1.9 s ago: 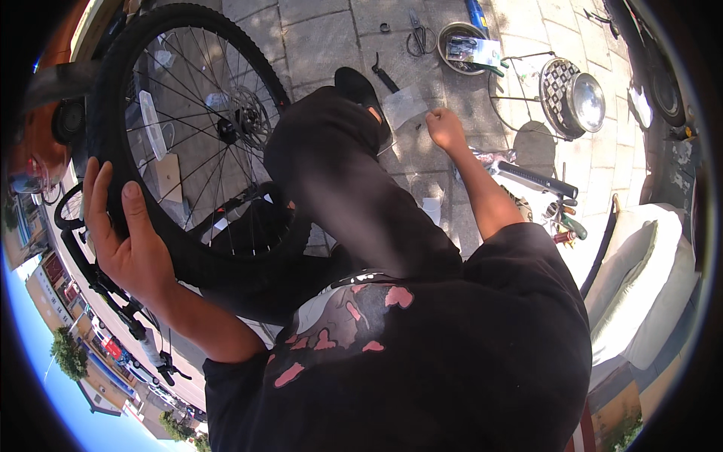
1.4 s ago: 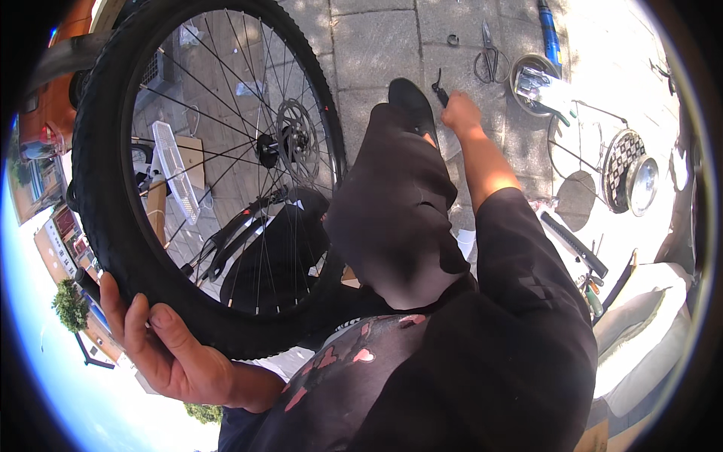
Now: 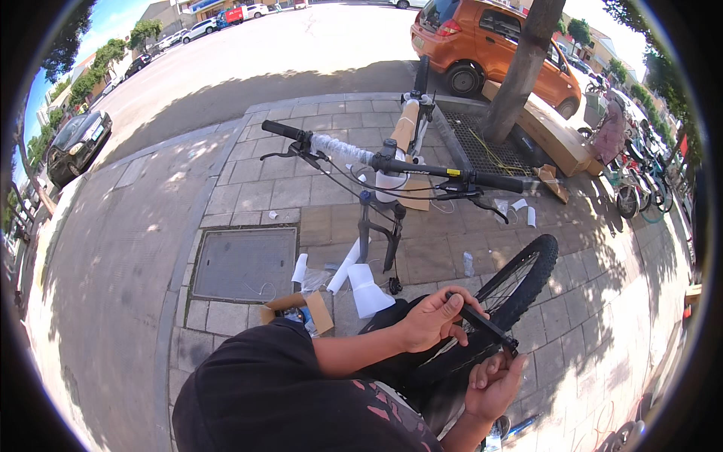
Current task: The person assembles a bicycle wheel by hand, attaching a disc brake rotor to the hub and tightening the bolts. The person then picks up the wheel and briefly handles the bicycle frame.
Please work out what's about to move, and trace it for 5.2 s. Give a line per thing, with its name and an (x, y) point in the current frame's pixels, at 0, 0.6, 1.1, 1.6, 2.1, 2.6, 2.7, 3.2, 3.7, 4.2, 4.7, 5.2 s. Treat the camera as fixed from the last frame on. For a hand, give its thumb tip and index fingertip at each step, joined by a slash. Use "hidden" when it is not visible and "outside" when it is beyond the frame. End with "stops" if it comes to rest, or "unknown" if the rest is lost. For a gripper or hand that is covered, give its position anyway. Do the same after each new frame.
thin quick-release skewer: (505, 341) (458, 312) (451, 333) (457, 342) (457, 350) (446, 349) (437, 346) (439, 350) (460, 359) (475, 356) (465, 350) (454, 349)
black plastic spacer tube: (483, 324) (448, 293) (450, 313) (461, 329) (468, 337) (460, 337) (462, 337) (459, 335) (484, 345) (461, 337) (444, 332) (432, 333)
small black skewer nut: (448, 296) hidden hidden hidden hidden hidden hidden hidden hidden (420, 301) (413, 310) (399, 299)
left hand: (454, 297)/(471, 301) (401, 264)/(415, 270) (403, 279)/(416, 288) (406, 284)/(418, 292) (409, 284)/(422, 295) (405, 282)/(417, 294) (406, 283)/(418, 295) (406, 281)/(417, 296) (417, 291)/(429, 306) (425, 299)/(437, 309) (413, 293)/(430, 308) (409, 297)/(415, 309)
right hand: (522, 353)/(506, 342) (449, 359)/(444, 345) (476, 354)/(450, 340) (467, 371)/(439, 356) (468, 380)/(441, 355) (464, 366)/(442, 346) (447, 376)/(427, 355) (454, 371)/(436, 354) (445, 362)/(458, 351) (489, 359)/(478, 356) (484, 355)/(473, 352) (468, 350)/(459, 351)

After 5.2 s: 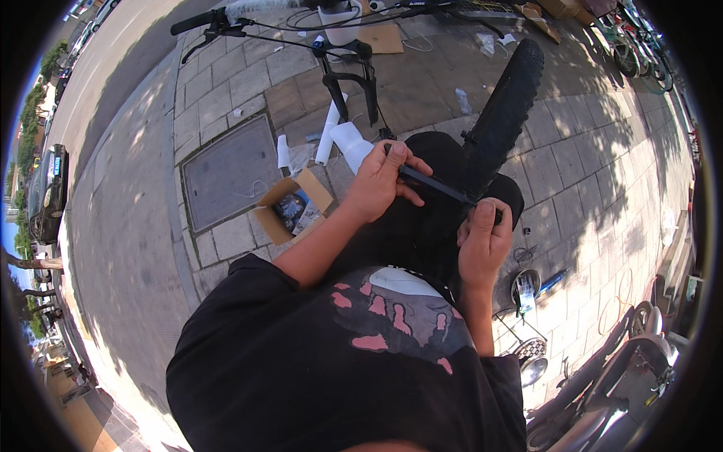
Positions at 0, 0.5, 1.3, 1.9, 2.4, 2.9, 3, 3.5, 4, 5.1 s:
bicycle wheel with black knobby tire: (494, 130) (494, 130) (494, 130) (494, 130) (495, 105) (467, 142) (470, 143) (496, 155) (482, 160) (484, 151)
thin quick-release skewer: (470, 202) (436, 190) (411, 193) (441, 199) (451, 203) (448, 212) (473, 216) (576, 143) hidden (527, 146)
black plastic spacer tube: (434, 185) (365, 188) (280, 171) (115, 276) stops
small black skewer nut: (387, 148) (353, 157) hidden hidden (562, 109) (538, 81) (538, 88) (562, 115) (556, 132) (550, 100)
left hand: (399, 143)/(410, 157) (360, 148)/(369, 164) (258, 148)/(265, 154) (293, 118)/(300, 132) (573, 126)/(556, 115) (547, 91)/(532, 83) (546, 96)/(531, 88) (569, 126)/(557, 117) (564, 138)/(553, 129) (553, 113)/(540, 109)
right hand: (488, 202)/(476, 204) (446, 185)/(438, 193) (445, 188)/(437, 199) (489, 191)/(471, 204) (488, 191)/(469, 205) (485, 186)/(470, 204) (514, 186)/(498, 204) (591, 158)/(580, 166) (536, 135)/(531, 147) (539, 146)/(531, 157)

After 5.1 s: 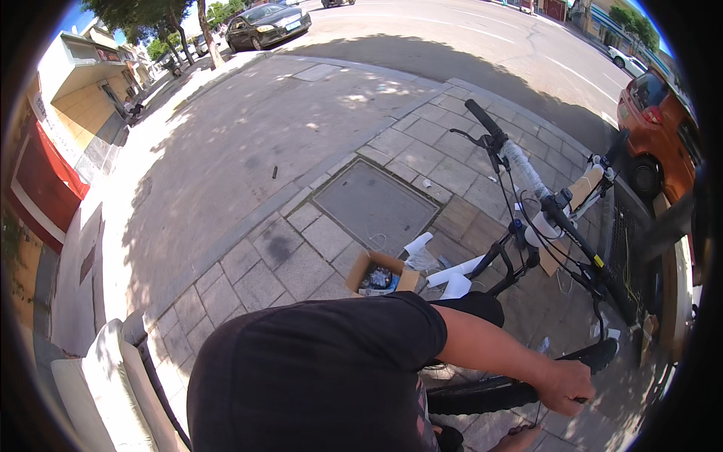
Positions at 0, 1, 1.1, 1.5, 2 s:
bicycle wheel with black knobby tire: (514, 390) (534, 392) stops
thin quick-release skewer: (537, 416) (515, 404) (514, 404) (514, 407) (510, 394)
small black skewer nut: (581, 400) (583, 374) (583, 374) (581, 380) (573, 390)
left hand: (573, 409)/(570, 399) (580, 389)/(576, 384) (579, 389)/(576, 385) (578, 393)/(573, 387) (569, 405)/(566, 397)
right hand: (543, 423)/(529, 424) (520, 421)/(508, 423) (519, 422)/(507, 423) (523, 423)/(509, 425) (519, 400)/(506, 398)

